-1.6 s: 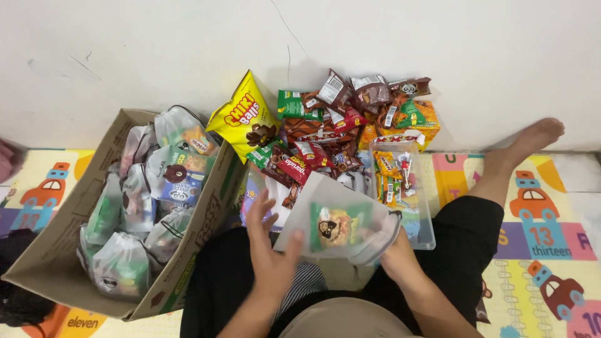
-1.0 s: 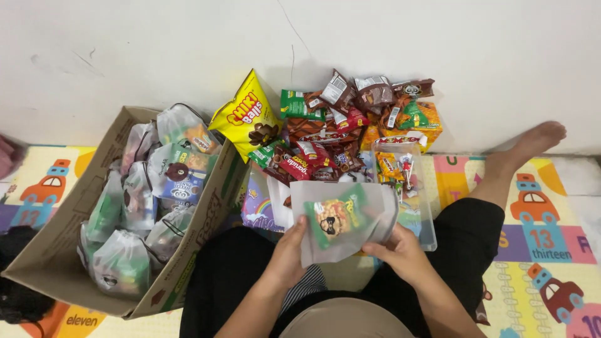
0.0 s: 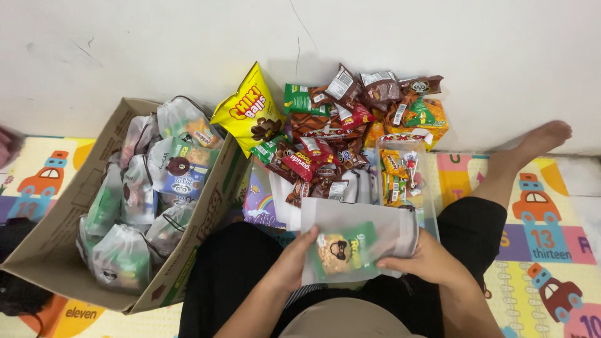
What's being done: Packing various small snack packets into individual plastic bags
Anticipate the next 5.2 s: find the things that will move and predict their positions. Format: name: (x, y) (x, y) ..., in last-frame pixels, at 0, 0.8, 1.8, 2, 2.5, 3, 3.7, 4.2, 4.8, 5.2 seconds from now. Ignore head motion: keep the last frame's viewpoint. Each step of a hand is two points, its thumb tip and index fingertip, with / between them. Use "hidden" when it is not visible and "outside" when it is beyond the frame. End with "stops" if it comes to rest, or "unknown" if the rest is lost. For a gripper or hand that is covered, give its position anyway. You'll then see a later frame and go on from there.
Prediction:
frosted drawstring bag with bear print: (357, 240) (354, 236) (365, 231) (366, 226) (367, 232) (368, 236) (353, 239) (358, 230) (351, 235) (346, 235)
green Garuda Rosta snack packet: (344, 250) (346, 247) (357, 245) (357, 241) (357, 244) (350, 249) (344, 255) (345, 243) (341, 249) (335, 248)
left hand: (315, 229)/(324, 228) (312, 221)/(332, 218) (323, 222)/(338, 221) (322, 224)/(337, 221) (321, 223)/(331, 215) (326, 227)/(327, 220) (314, 221)/(330, 225) (318, 245)/(332, 229) (335, 254)/(337, 234) (329, 244)/(329, 232)
right hand: (379, 266)/(378, 251) (381, 254)/(374, 215) (387, 240)/(383, 237) (388, 237)/(384, 232) (395, 234)/(386, 224) (378, 243)/(381, 232) (375, 248)/(364, 230) (378, 240)/(370, 224) (372, 243)/(364, 228) (369, 245)/(360, 230)

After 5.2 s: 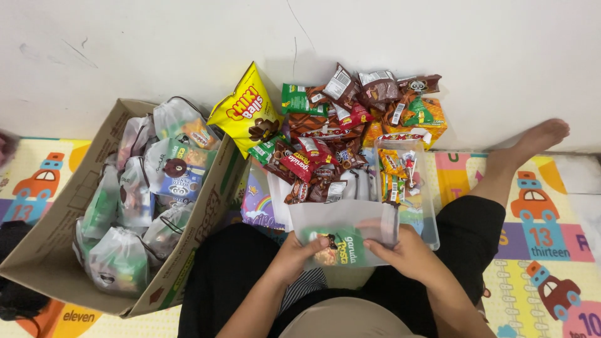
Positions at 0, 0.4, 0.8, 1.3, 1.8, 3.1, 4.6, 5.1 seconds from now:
frosted drawstring bag with bear print: (344, 234) (339, 233) (304, 215) (299, 212) (288, 208) (308, 194) (323, 185) (324, 184)
green Garuda Rosta snack packet: (333, 247) (325, 245) (295, 235) (287, 236) (282, 230) (294, 211) (314, 199) (315, 196)
brown Hello Panda packet: (348, 155) (348, 155) (348, 155) (348, 155) (357, 177) hidden (382, 178) (352, 178)
left hand: (328, 243)/(327, 231) (326, 244)/(324, 229) (288, 234)/(289, 212) (277, 232)/(281, 209) (271, 220)/(275, 207) (288, 205)/(293, 191) (309, 197)/(308, 181) (314, 196)/(312, 183)
right hand: (367, 243)/(358, 229) (369, 246)/(360, 234) (378, 197)/(371, 191) (366, 167)/(354, 156) (345, 204)/(354, 186) (351, 199)/(349, 171) (375, 190)/(402, 163) (368, 185)/(369, 180)

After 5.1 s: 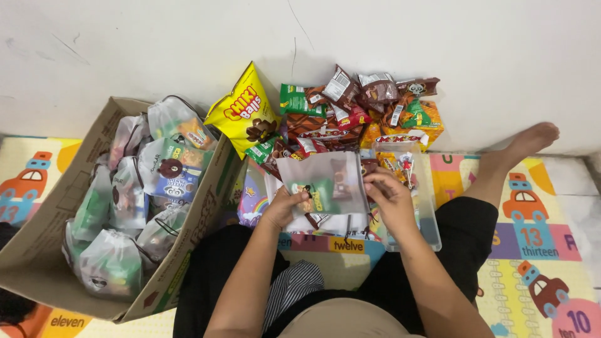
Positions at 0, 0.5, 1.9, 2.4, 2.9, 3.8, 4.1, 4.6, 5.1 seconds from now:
frosted drawstring bag with bear print: (322, 184) (334, 185) (344, 205) (345, 206) (347, 210) (351, 205) (353, 211) (355, 212) (348, 199)
green Garuda Rosta snack packet: (313, 196) (314, 199) (326, 220) (324, 222) (321, 224) (341, 226) (343, 232) (347, 238) hidden
brown Hello Panda packet: (351, 178) (351, 179) (340, 203) (341, 201) (338, 206) (329, 195) (333, 198) (332, 203) (324, 203)
left hand: (312, 197)/(310, 184) (320, 200)/(314, 185) (322, 186)/(321, 192) (310, 181)/(322, 175) (312, 181)/(322, 162) (340, 224)/(324, 193) (342, 224)/(331, 199) (348, 236)/(344, 212) (337, 218)/(330, 206)
right hand: (366, 185)/(367, 181) (379, 190)/(374, 180) (364, 215)/(359, 199) (368, 211)/(367, 200) (370, 207)/(374, 206) (367, 215)/(374, 204) (366, 214)/(368, 212) (364, 226)/(360, 205) (388, 201)/(392, 200)

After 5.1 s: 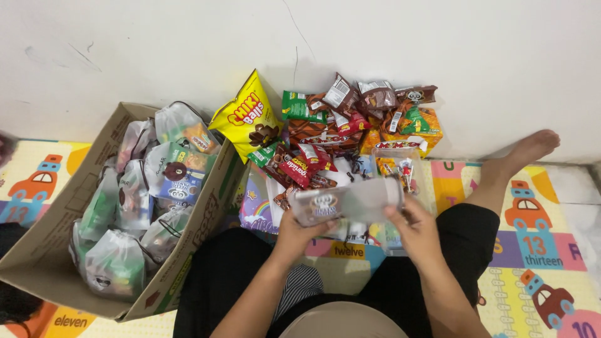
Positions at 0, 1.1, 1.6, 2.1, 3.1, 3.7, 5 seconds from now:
frosted drawstring bag with bear print: (346, 203) (309, 201) (309, 200) (314, 201) (338, 222) stops
green Garuda Rosta snack packet: hidden (286, 198) (288, 195) (294, 193) (320, 206) (322, 207) (327, 206)
brown Hello Panda packet: (321, 207) (312, 230) (314, 229) (316, 229) (328, 251) (329, 251) (323, 251)
small orange snack packet: hidden (395, 195) (390, 188) (401, 199) (374, 224) (365, 226) (351, 236)
left hand: (334, 222)/(327, 210) (301, 224)/(297, 203) (300, 221)/(293, 200) (310, 216)/(301, 198) (328, 236)/(327, 214) (332, 224)/(321, 210) (334, 231)/(302, 195)
right hand: (384, 206)/(389, 205) (367, 219)/(364, 203) (385, 214)/(384, 190) (397, 210)/(399, 190) (395, 211)/(401, 196) (376, 235)/(379, 216) (361, 237)/(368, 226)

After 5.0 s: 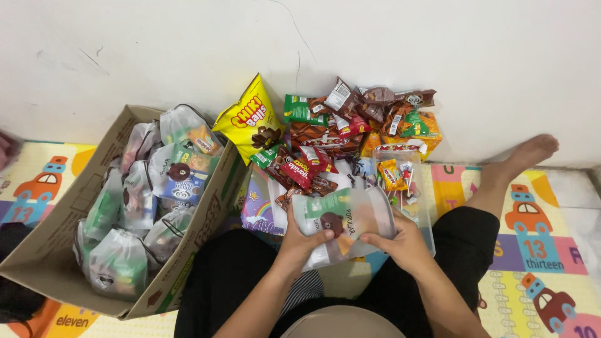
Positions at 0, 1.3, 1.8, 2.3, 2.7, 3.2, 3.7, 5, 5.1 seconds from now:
frosted drawstring bag with bear print: (342, 223) (347, 220) (348, 215) (344, 214) (351, 218) (353, 219) (361, 213) (365, 222) (364, 223)
green Garuda Rosta snack packet: (328, 207) (334, 204) (333, 199) (332, 194) (336, 198) (339, 200) (351, 194) (356, 204) (355, 205)
small orange snack packet: (351, 237) (350, 231) (352, 232) (353, 224) (356, 227) (353, 231) (348, 227) (352, 238) (350, 239)
left hand: (335, 232)/(303, 197) (333, 242)/(306, 196) (329, 236)/(309, 194) (328, 234)/(310, 196) (331, 235)/(310, 194) (340, 244)/(304, 193) (325, 223)/(310, 193) (327, 226)/(330, 206) (336, 233)/(332, 205)
right hand: (361, 238)/(368, 227) (370, 226)/(370, 221) (367, 235)/(370, 227) (396, 210)/(386, 205) (385, 222)/(372, 212) (371, 228)/(369, 222) (371, 227)/(372, 218) (385, 238)/(382, 225) (384, 238)/(380, 226)

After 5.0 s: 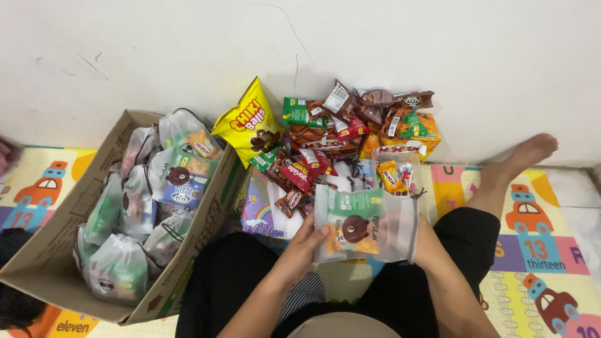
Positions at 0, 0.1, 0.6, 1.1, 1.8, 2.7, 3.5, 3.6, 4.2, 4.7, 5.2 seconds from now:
frosted drawstring bag with bear print: (364, 224) (364, 226) (358, 226) (352, 227) (308, 207) (321, 223) (328, 223) (337, 230) (348, 231) (343, 238) (342, 225)
green Garuda Rosta snack packet: (356, 206) (355, 207) (345, 209) (336, 210) (284, 196) (297, 205) (329, 221) (333, 223) (360, 236) (346, 246) (354, 231)
small orange snack packet: (352, 240) (350, 241) (342, 244) (335, 244) (289, 229) (301, 241) hidden hidden hidden hidden hidden
green lollipop with white stick: hidden hidden hidden hidden hidden (417, 209) (329, 236) (332, 237) hidden hidden hidden
left hand: (327, 228)/(329, 209) (335, 236)/(331, 208) (339, 242)/(320, 206) (338, 244)/(326, 209) (282, 230)/(298, 208) (292, 239)/(303, 208) (297, 232)/(324, 229) (306, 234)/(334, 236) (329, 239)/(324, 218) (301, 216)/(312, 208) (263, 212)/(277, 216)
right hand: (385, 240)/(381, 227) (384, 239)/(380, 227) (376, 227)/(372, 218) (394, 213)/(381, 214) (398, 204)/(400, 199) (412, 223)/(421, 205) (383, 236)/(386, 207) (367, 239)/(383, 182) (374, 217)/(376, 212) (386, 215)/(384, 208) (437, 202)/(426, 201)

